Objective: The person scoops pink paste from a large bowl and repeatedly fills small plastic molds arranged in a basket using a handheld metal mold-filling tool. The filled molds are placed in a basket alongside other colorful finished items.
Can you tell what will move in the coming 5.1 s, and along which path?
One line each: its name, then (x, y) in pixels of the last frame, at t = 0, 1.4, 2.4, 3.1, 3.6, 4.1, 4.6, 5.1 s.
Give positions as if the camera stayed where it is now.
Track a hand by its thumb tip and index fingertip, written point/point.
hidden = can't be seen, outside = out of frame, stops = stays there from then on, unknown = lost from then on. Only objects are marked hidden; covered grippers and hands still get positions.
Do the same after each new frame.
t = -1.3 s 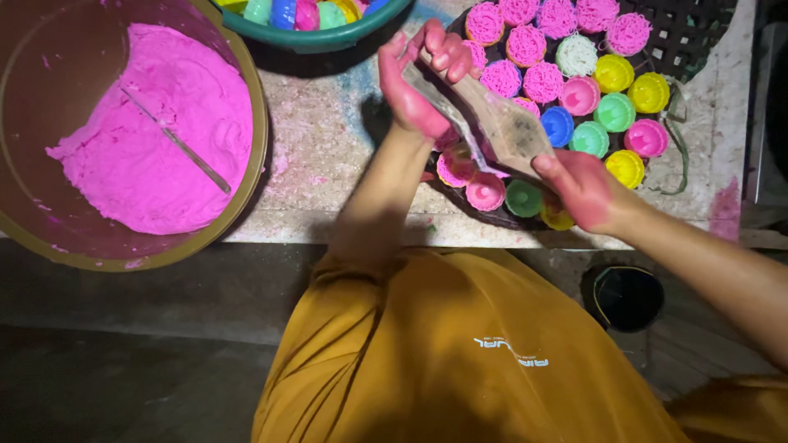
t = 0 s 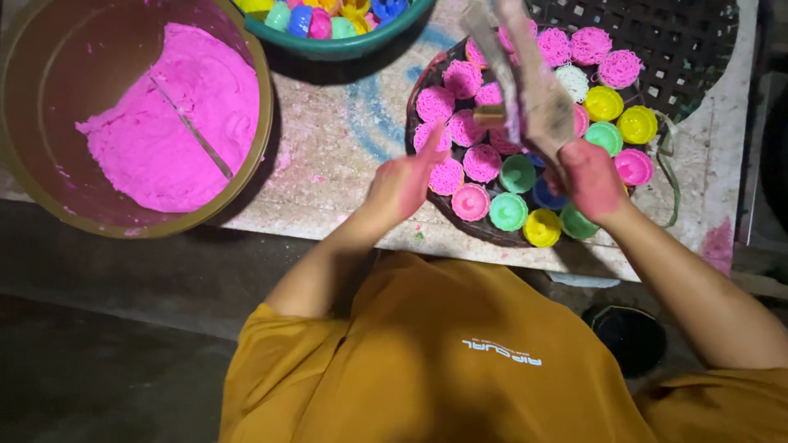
wooden dough press with brass nozzle: (532, 101) (471, 165) (499, 157) (494, 194) (316, 320) (15, 236) outside outside
long narrow metal spatula: (193, 129) (193, 129) (193, 129) (193, 129) (193, 129) (193, 129) (199, 104) (130, 74)
left hand: (428, 169)/(435, 122) (379, 113)/(393, 132) (422, 153)/(436, 140) (447, 237)/(443, 209) (312, 294)/(335, 275) outside (1, 119)/(5, 113) (4, 116)/outside
right hand: (573, 146)/(552, 169) (510, 169)/(535, 191) (546, 171)/(560, 190) (548, 248)/(539, 206) (349, 324)/(326, 252) (64, 237)/(98, 202) (128, 80)/(143, 68) (106, 60)/(83, 52)

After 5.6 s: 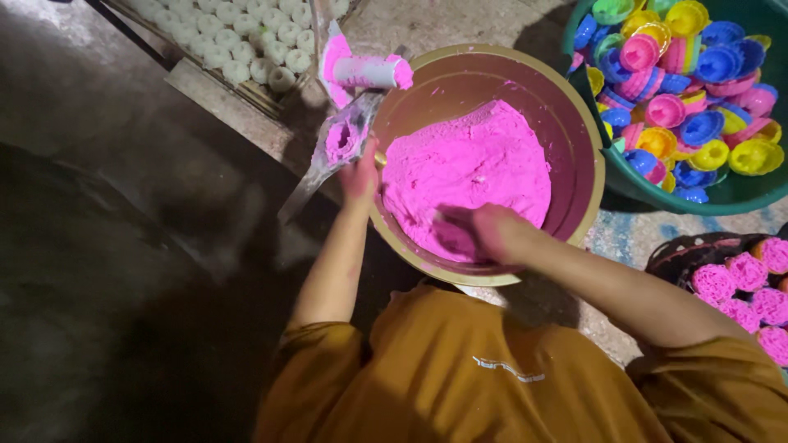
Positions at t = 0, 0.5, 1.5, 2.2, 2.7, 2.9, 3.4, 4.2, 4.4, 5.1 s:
wooden dough press with brass nozzle: (345, 117) (491, 188) (441, 179) (439, 169) (426, 142) (456, 139) (462, 135) (571, 218) (707, 384) outside
long narrow metal spatula: (446, 224) (546, 211) (520, 224) (531, 220) (522, 181) (475, 175) (478, 183) (476, 206) stops
left hand: (370, 142)/(368, 136) (490, 207)/(483, 164) (471, 200)/(465, 171) (461, 179)/(463, 155) (458, 155)/(441, 126) (491, 158)/(472, 121) (467, 136)/(435, 98) (529, 284)/(556, 265) (620, 396)/(647, 365) outside
right hand: (466, 239)/(460, 221) (611, 233)/(594, 213) (662, 307)/(613, 237) (636, 281)/(607, 229) (624, 250)/(603, 209) (527, 237)/(520, 193) (519, 230)/(516, 193) (626, 230)/(646, 168) outside outside

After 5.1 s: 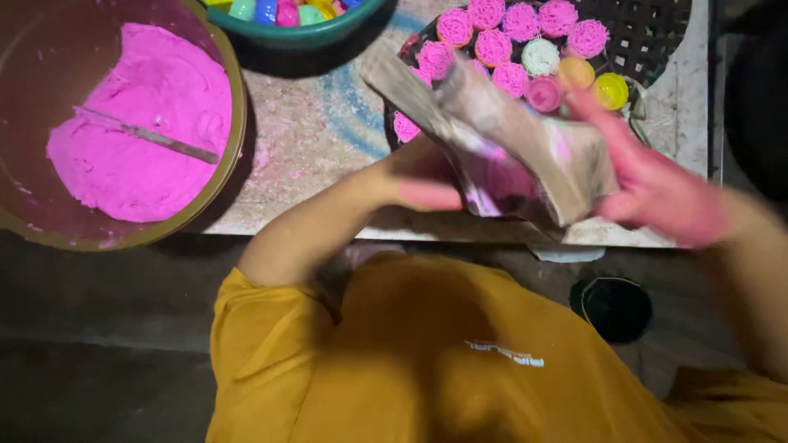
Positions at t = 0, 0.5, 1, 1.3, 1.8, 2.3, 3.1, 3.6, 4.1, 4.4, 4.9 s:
wooden dough press with brass nozzle: (517, 160) (555, 169) (522, 158) (539, 160) (543, 148) (555, 139) (704, 157) (562, 153) (518, 127) (518, 116) (525, 119)
left hand: (512, 184)/(542, 165) (453, 82)/(491, 56) (435, 66)/(457, 71) (446, 65)/(469, 66) (453, 51)/(487, 55) (460, 184)/(467, 145) (400, 133)/(398, 98) (451, 60)/(486, 31) (416, 33)/(439, 48) (424, 28)/(440, 45) (429, 26)/(449, 43)
right hand: (622, 208)/(570, 112) (613, 190)/(569, 220) (570, 193)/(539, 207) (584, 191)/(570, 228) (595, 181)/(565, 201) (598, 189)/(561, 190) (747, 217)/(652, 177) (621, 183)/(556, 196) (560, 147)/(563, 198) (554, 139)/(553, 157) (559, 140)/(569, 174)

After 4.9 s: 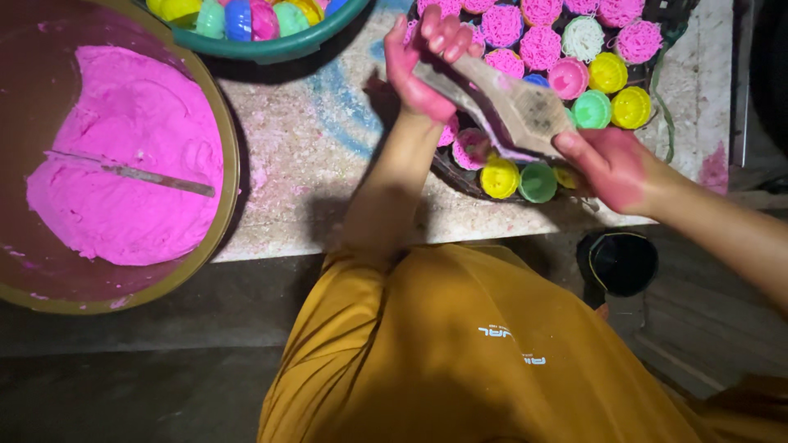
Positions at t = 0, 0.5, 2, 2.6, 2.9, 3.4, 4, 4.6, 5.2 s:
wooden dough press with brass nozzle: (520, 117) (523, 108) (670, 82) (551, 102) (530, 84) (523, 77) (544, 63) (633, 56) (676, 166)
left hand: (399, 19)/(425, 38) (401, 1)/(425, 23) (499, 115)/(499, 114) outside outside/(459, 10) outside/(448, 10) outside (492, 124)/(507, 69) (491, 148)/(508, 120)
right hand: (559, 137)/(572, 168) (558, 130)/(568, 160) (723, 131)/(637, 128) (607, 108)/(583, 160) (579, 95)/(586, 141) (563, 96)/(567, 121) (586, 87)/(594, 119) (669, 110)/(625, 128) (702, 211)/(649, 198)

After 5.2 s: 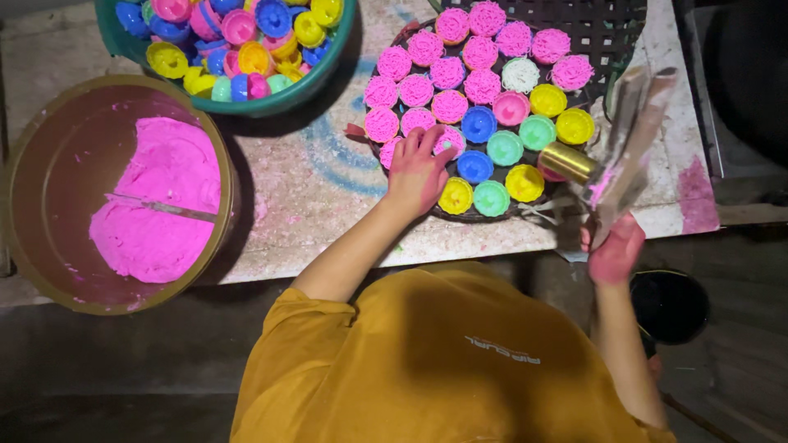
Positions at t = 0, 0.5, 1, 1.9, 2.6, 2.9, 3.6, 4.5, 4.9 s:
wooden dough press with brass nozzle: (609, 178) (646, 188) (614, 176) outside outside outside outside outside (30, 204)
long narrow metal spatula: (162, 207) (162, 207) (162, 207) (162, 207) (127, 191) (111, 184) hidden (16, 165) outside
left hand: (442, 175)/(452, 151) (439, 170)/(449, 134) (447, 170)/(458, 134) outside outside outside (7, 219)/outside (5, 216)/outside (49, 216)/(30, 193)
right hand: (636, 216)/(596, 212) (667, 229)/(621, 222) (629, 221)/(595, 214) outside/(24, 391) outside (115, 197)/(128, 185) (111, 185)/(130, 186) (3, 160)/(16, 156) outside

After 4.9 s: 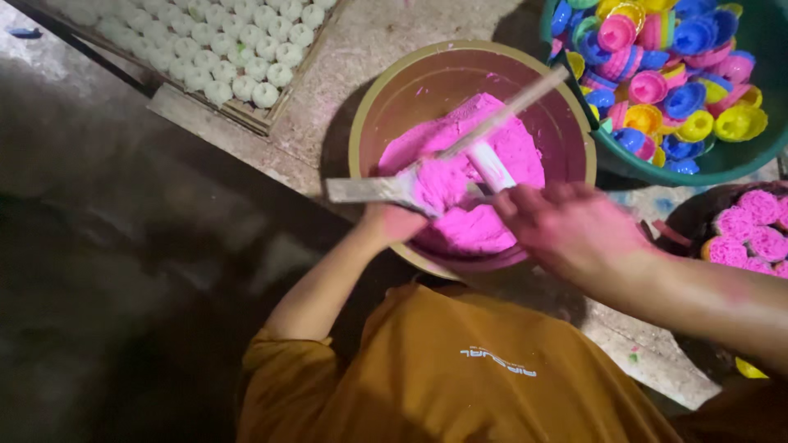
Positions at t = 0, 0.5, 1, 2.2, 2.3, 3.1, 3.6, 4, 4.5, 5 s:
wooden dough press with brass nozzle: (437, 172) (435, 167) (427, 168) (390, 116) (383, 108) (600, 218) outside outside outside outside
long narrow metal spatula: (478, 192) (467, 195) (463, 200) (441, 167) (455, 162) (487, 185) (505, 198) stops
left hand: (446, 197)/(442, 161) (447, 190)/(430, 138) (427, 172)/(421, 134) (405, 136)/(370, 93) (411, 135)/(379, 89) (543, 287)/(583, 273) outside outside outside outside
right hand: (532, 232)/(495, 195) (517, 219)/(490, 184) (505, 226)/(480, 188) (480, 216)/(468, 179) (491, 201)/(482, 168) (745, 211)/(653, 159) outside outside outside outside

